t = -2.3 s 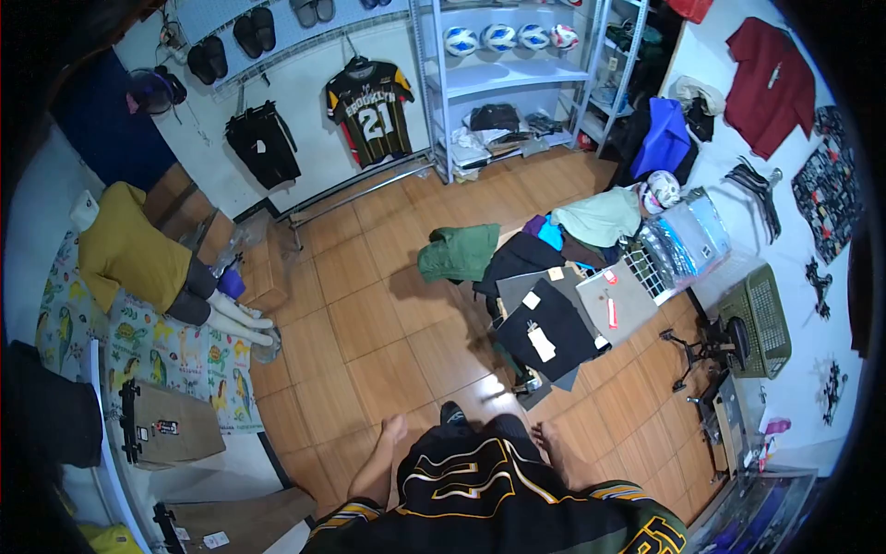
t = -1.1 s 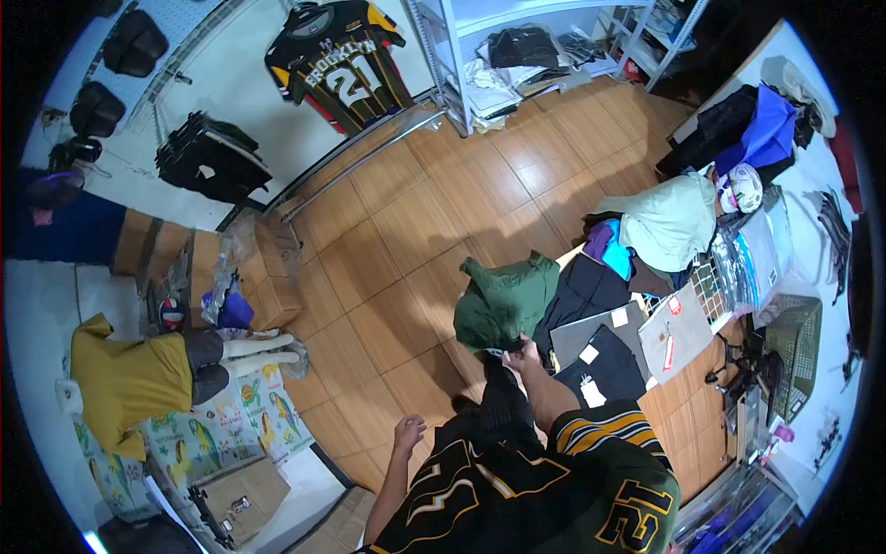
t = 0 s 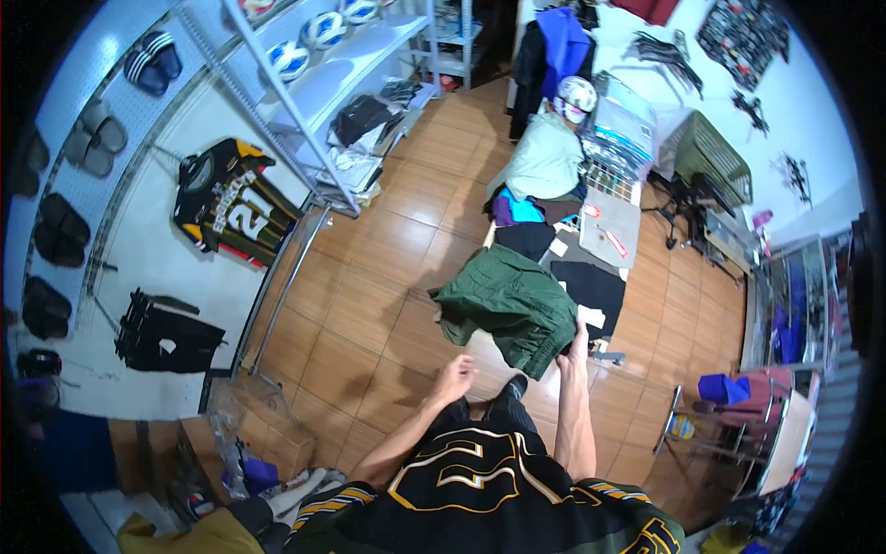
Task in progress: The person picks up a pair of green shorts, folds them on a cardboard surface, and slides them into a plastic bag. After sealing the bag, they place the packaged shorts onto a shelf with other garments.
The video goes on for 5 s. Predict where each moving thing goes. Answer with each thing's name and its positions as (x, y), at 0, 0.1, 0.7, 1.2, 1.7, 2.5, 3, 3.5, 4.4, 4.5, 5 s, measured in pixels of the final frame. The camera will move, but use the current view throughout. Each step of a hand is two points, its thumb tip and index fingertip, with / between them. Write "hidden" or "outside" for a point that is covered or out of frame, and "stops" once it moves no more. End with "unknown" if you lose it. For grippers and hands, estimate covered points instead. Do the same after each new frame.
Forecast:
green shorts: (509, 305) (534, 314) (700, 449) (710, 498) (751, 472) (799, 441) (779, 440) (777, 440) (791, 436) stops
left hand: (475, 372)/(471, 360) (514, 383)/(508, 362) (649, 450)/(670, 443) (725, 471)/(730, 477) (762, 450)/(765, 455) (807, 420)/(806, 419) (795, 376)/(793, 377) (789, 331)/(786, 331) (807, 396)/(806, 399) (807, 404)/(806, 408) (798, 433)/(797, 441)
right hand: (576, 314)/(564, 309) (601, 333)/(588, 325) (698, 471)/(694, 465) (704, 522)/(700, 520) (732, 515)/(731, 507) (797, 474)/(794, 468) (785, 434)/(784, 446) (785, 432)/(783, 447) (800, 428)/(798, 440) (801, 429)/(799, 440) (787, 430)/(784, 440)

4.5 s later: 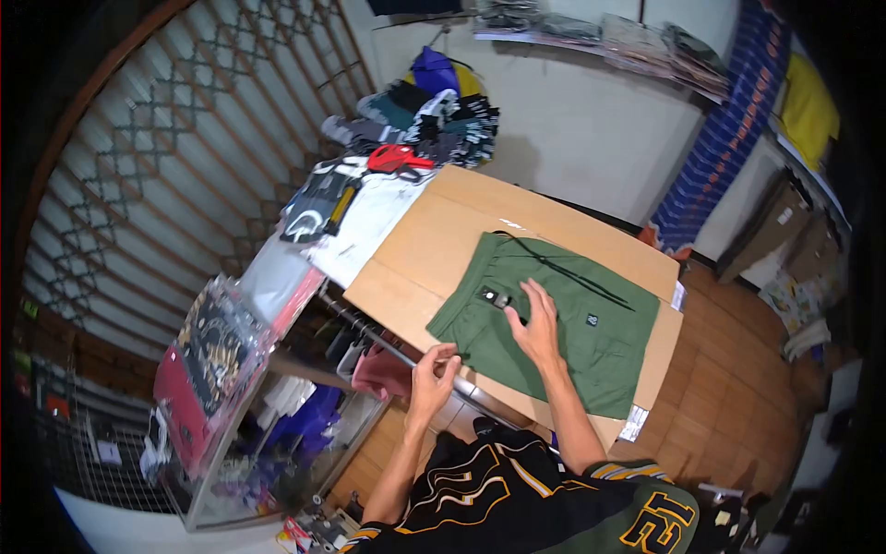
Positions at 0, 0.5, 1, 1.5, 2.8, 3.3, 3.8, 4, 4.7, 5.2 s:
green shorts: (554, 319) (547, 318) (508, 298) (503, 296) (496, 281) (418, 304) (413, 298) (413, 298) (450, 270) (460, 276)
cardboard folding board: (519, 291) (519, 291) (519, 291) (519, 291) (543, 300) (506, 276) (515, 280) (527, 288) (535, 304) (535, 304)
left hand: (455, 358)/(452, 347) (471, 287)/(480, 270) (436, 264)/(445, 250) (433, 262)/(442, 248) (410, 257)/(414, 248) (383, 267)/(387, 262) (386, 271)/(388, 268) (408, 272)/(402, 266) (414, 260)/(408, 257) (428, 246)/(426, 232)
right hand: (510, 312)/(524, 287) (583, 351)/(605, 335) (540, 333)/(564, 318) (537, 329)/(561, 315) (638, 380)/(619, 346) (456, 290)/(475, 279) (454, 302)/(463, 290) (472, 307)/(479, 309) (485, 277)/(488, 275) (479, 269)/(502, 253)

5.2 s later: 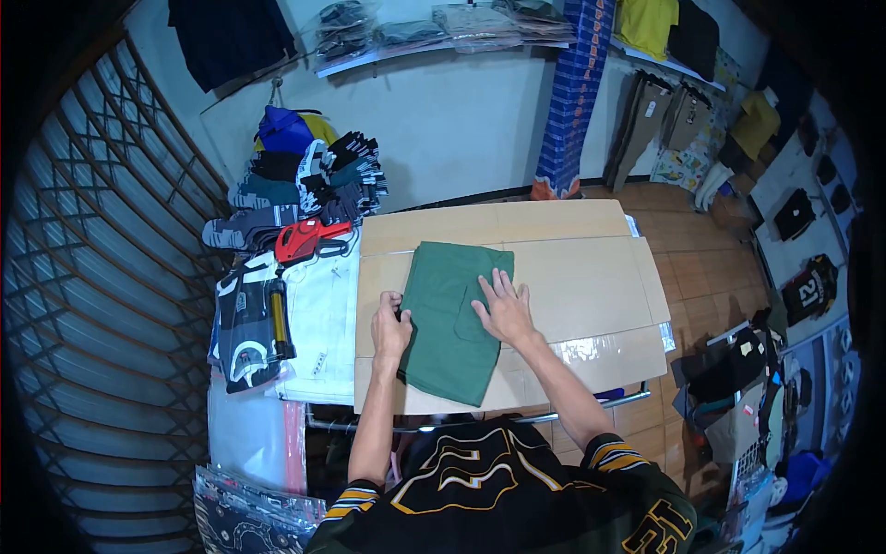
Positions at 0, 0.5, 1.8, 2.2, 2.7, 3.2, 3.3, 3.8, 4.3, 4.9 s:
green shorts: (454, 321) (462, 305) (461, 294) stops
clear plastic bag: hidden hidden hidden (240, 427) (244, 438) (246, 424) (241, 427) (323, 386) (560, 308) (654, 297)
left hand: (406, 311)/(397, 298) (430, 277)/(423, 261) (455, 302)/(430, 273) (390, 337)/(378, 327) (292, 437)/(279, 435) (265, 450)/(264, 449) (263, 443)/(259, 443) (350, 355)/(336, 356) (565, 299)/(557, 293) (637, 315)/(636, 308)
right hand: (475, 304)/(485, 277) (493, 336)/(512, 311) (490, 298)/(510, 274) (488, 298)/(504, 274) (491, 297)/(508, 273) (491, 297)/(509, 274) (491, 298)/(509, 274) (536, 299)/(540, 283) (611, 287)/(611, 274) (648, 284)/(644, 273)

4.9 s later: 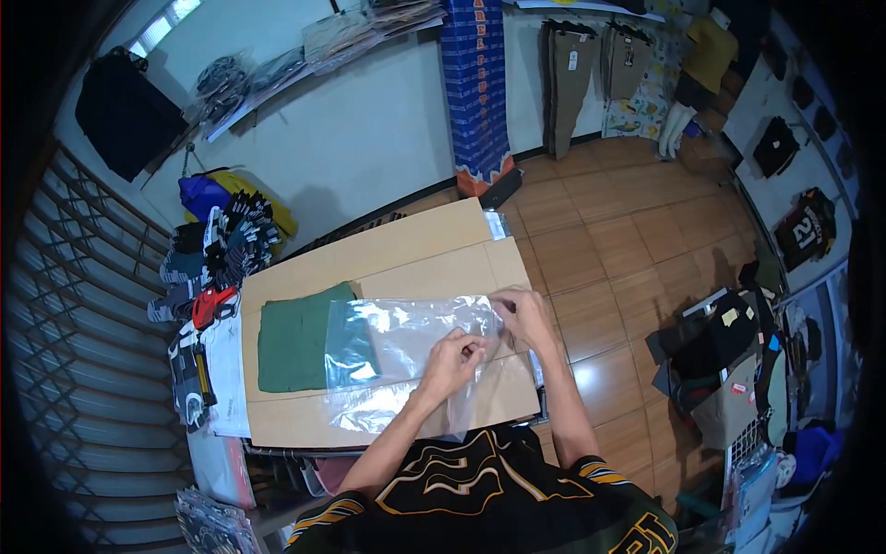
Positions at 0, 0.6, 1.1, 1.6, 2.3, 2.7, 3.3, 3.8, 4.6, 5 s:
green shorts: (314, 339) (314, 339) (314, 339) (314, 339) (314, 339) (314, 339) (314, 339) (320, 339) (352, 326) (350, 332)
clear plastic bag: (413, 363) (556, 250) (568, 270) (549, 277) (498, 304) (460, 323) (423, 343) (393, 345) (370, 350) (382, 344)
left hand: (479, 350)/(481, 340) (492, 301)/(499, 286) (516, 230)/(504, 228) (508, 230)/(497, 229) (469, 243)/(468, 241) (409, 264)/(410, 257) (372, 277)/(376, 270) (335, 326)/(337, 300) (396, 315)/(395, 286) (360, 351)/(358, 320)
right hand: (499, 306)/(494, 293) (610, 315)/(614, 308) (571, 322)/(578, 321) (559, 330)/(563, 335) (501, 365)/(508, 362) (437, 379)/(446, 380) (397, 388)/(406, 389) (396, 359)/(404, 357) (388, 356)/(397, 354) (395, 368)/(402, 367)

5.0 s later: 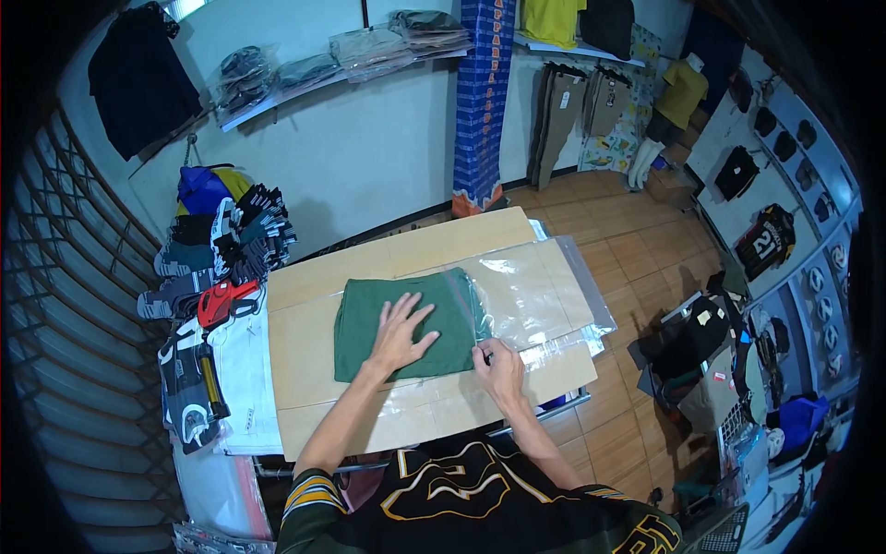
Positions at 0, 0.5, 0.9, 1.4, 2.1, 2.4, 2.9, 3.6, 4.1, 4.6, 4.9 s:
green shorts: (411, 324) (447, 318) (498, 309) (517, 302) (544, 294) (542, 295) (574, 283) (691, 241) (529, 292) (517, 300) (523, 291)
clear plastic bag: (527, 296) (528, 297) (531, 299) (533, 300) (536, 296) (535, 297) (564, 286) (680, 243) (525, 297) (515, 306) (522, 298)
left hand: (436, 336)/(433, 307) (450, 343)/(426, 304) (485, 338)/(469, 304) (485, 348)/(471, 308) (496, 327)/(485, 296) (496, 325)/(483, 296) (489, 315)/(476, 299) (511, 320)/(497, 303) (463, 354)/(437, 346) (473, 374)/(466, 364) (488, 363)/(479, 348)
right hand: (478, 349)/(483, 348) (476, 352)/(482, 349) (529, 354)/(533, 346) (611, 312)/(617, 308) (586, 289)/(585, 287) (582, 292)/(579, 290) (615, 270)/(613, 265) (699, 223)/(688, 206) (551, 237)/(545, 224) (565, 309)/(572, 288) (580, 360)/(586, 346)

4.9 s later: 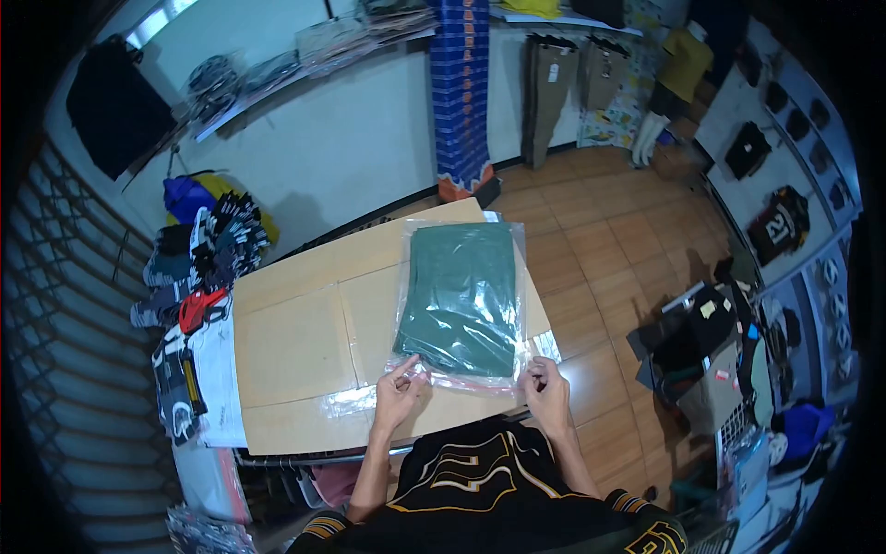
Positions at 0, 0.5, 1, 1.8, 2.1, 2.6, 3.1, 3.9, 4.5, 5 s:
green shorts: (461, 298) (454, 311) (452, 315) stops
clear plastic bag: (461, 305) (453, 318) (451, 322) stops
left hand: (422, 374)/(417, 357) (389, 381)/(378, 365) (373, 381)/(367, 368) (378, 382)/(371, 371) (378, 383)/(372, 372) (383, 384)/(375, 371) (387, 386)/(380, 372) (393, 389)/(389, 376) (399, 390)/(395, 377) (408, 390)/(405, 378)
right hand: (527, 375)/(537, 359) (511, 392)/(525, 376) (511, 404)/(522, 392) (508, 404)/(522, 396) (506, 405)/(521, 398) (502, 407)/(522, 392) (500, 404)/(513, 389) (488, 404)/(500, 392) (483, 402)/(492, 392) (478, 402)/(490, 393)

